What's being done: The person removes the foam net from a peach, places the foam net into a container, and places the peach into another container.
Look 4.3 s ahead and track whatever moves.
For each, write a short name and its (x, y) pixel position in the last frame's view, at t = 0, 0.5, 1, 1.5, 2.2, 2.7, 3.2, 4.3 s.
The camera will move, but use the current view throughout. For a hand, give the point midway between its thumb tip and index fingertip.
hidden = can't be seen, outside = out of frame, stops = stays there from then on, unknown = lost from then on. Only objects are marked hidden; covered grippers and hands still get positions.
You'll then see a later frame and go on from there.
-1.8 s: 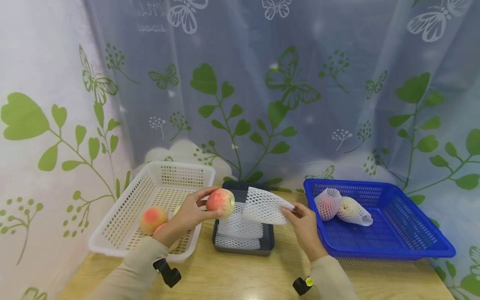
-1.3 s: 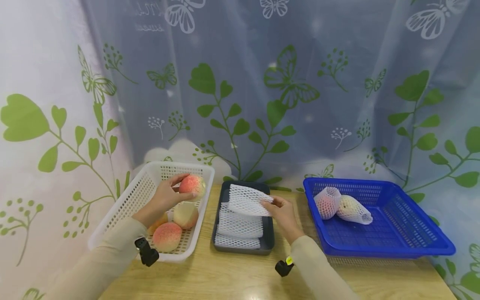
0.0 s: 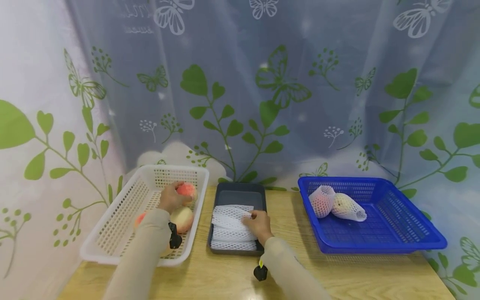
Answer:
white foam net: (231, 217) (231, 217) (232, 216) (238, 212) (235, 218) (237, 217) (240, 210) (240, 210)
left hand: (190, 188) (190, 195) (189, 195) (188, 195) (189, 194) (188, 194) (186, 187) (236, 184)
right hand: (244, 215) (245, 217) (246, 214) (250, 207) (250, 217) (249, 208) (250, 201) (300, 176)

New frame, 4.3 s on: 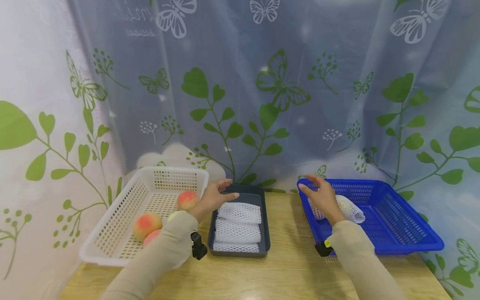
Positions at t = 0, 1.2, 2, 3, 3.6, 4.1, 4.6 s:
pale yellow peach: (344, 208) (344, 208) (340, 207) (342, 210) (345, 208) (354, 202) (355, 202)
left hand: (236, 185) (303, 217) (314, 230) stops
right hand: (300, 178) (348, 186) (339, 199) (334, 203) (339, 202) (347, 195) (349, 192)

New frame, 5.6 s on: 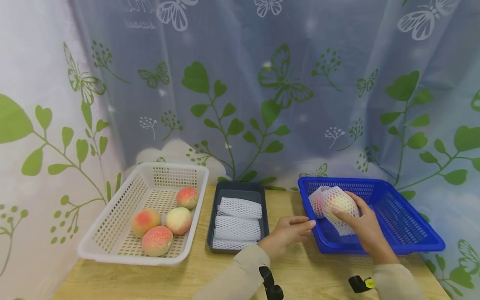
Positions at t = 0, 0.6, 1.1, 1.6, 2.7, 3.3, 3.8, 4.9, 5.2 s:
pale yellow peach: (341, 208) (311, 215) (293, 225) (292, 231) (289, 242) stops
white foam net: (341, 211) (311, 218) (291, 225) (290, 228) (289, 241) stops
left hand: (308, 218) (293, 208) (290, 216) (284, 219) (282, 235) (280, 231) (279, 230) (276, 225) (274, 222)
right hand: (335, 196) (305, 205) (288, 219) (289, 222) (288, 236) (288, 235) (288, 235) (289, 232) (288, 227)

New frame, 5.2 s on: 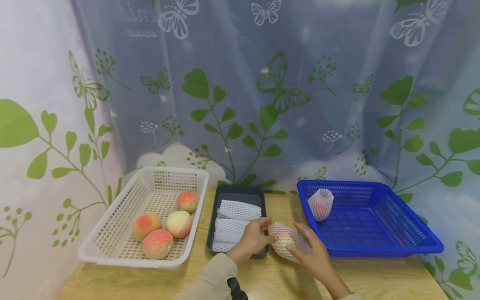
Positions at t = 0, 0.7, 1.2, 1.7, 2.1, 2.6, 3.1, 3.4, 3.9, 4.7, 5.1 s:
pale yellow peach: (286, 242) (287, 242) (287, 242) (287, 242) (287, 242) (287, 242) (285, 240) (285, 240) (285, 240) (288, 236) (287, 233)
white foam net: (287, 242) (290, 243) (290, 243) (290, 243) (290, 243) (290, 243) (286, 240) (286, 240) (285, 239) (286, 234) (286, 231)
left hand: (273, 224) (261, 202) (253, 199) (252, 200) (260, 202) (274, 210) (281, 221) (281, 225) (280, 226) (275, 215) (270, 213)
right hand: (287, 229) (315, 207) (325, 205) (326, 206) (320, 206) (299, 216) (283, 229) (284, 232) (282, 233) (284, 229) (284, 226)

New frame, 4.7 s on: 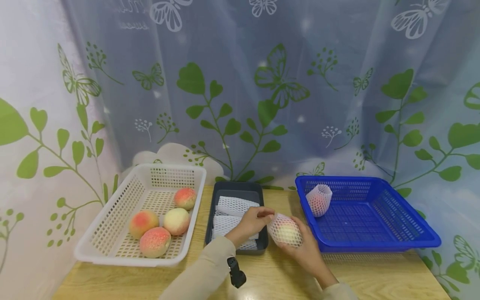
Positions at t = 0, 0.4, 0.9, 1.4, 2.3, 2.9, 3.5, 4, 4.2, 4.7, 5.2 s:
pale yellow peach: (287, 232) (286, 230) (283, 230) (275, 225) (268, 221) (254, 208) (221, 193) (184, 182) (172, 183) (164, 193) (164, 203)
white foam net: (285, 231) (285, 228) (283, 229) (281, 226) (277, 221) (268, 209) (256, 194) (248, 185) (248, 182) (243, 185) (234, 207)
left hand: (273, 212) (269, 210) (271, 217) (268, 217) (261, 212) (250, 201) (221, 187) (185, 176) (176, 178) (170, 188) (169, 199)
right hand: (283, 226) (283, 223) (280, 224) (279, 221) (284, 214) (278, 201) (268, 187) (258, 183) (258, 182) (253, 183) (246, 202)

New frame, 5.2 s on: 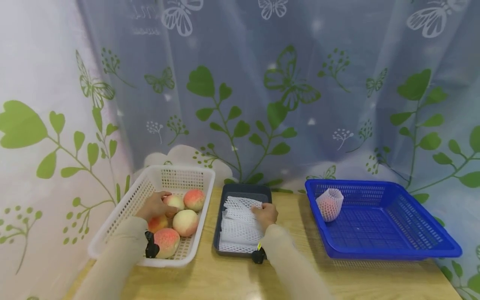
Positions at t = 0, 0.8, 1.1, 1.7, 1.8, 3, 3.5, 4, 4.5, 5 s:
white foam net: (242, 209) (241, 210) (242, 207) (241, 199) (241, 199) (248, 193) stops
left hand: (178, 200) (178, 201) (178, 201) (176, 197) (176, 196) (236, 186) (266, 198) (290, 209) (308, 222) (319, 229)
right hand: (255, 205) (254, 207) (254, 202) (255, 191) (255, 190) (300, 167) (329, 169) (343, 178) (334, 190) (324, 202)

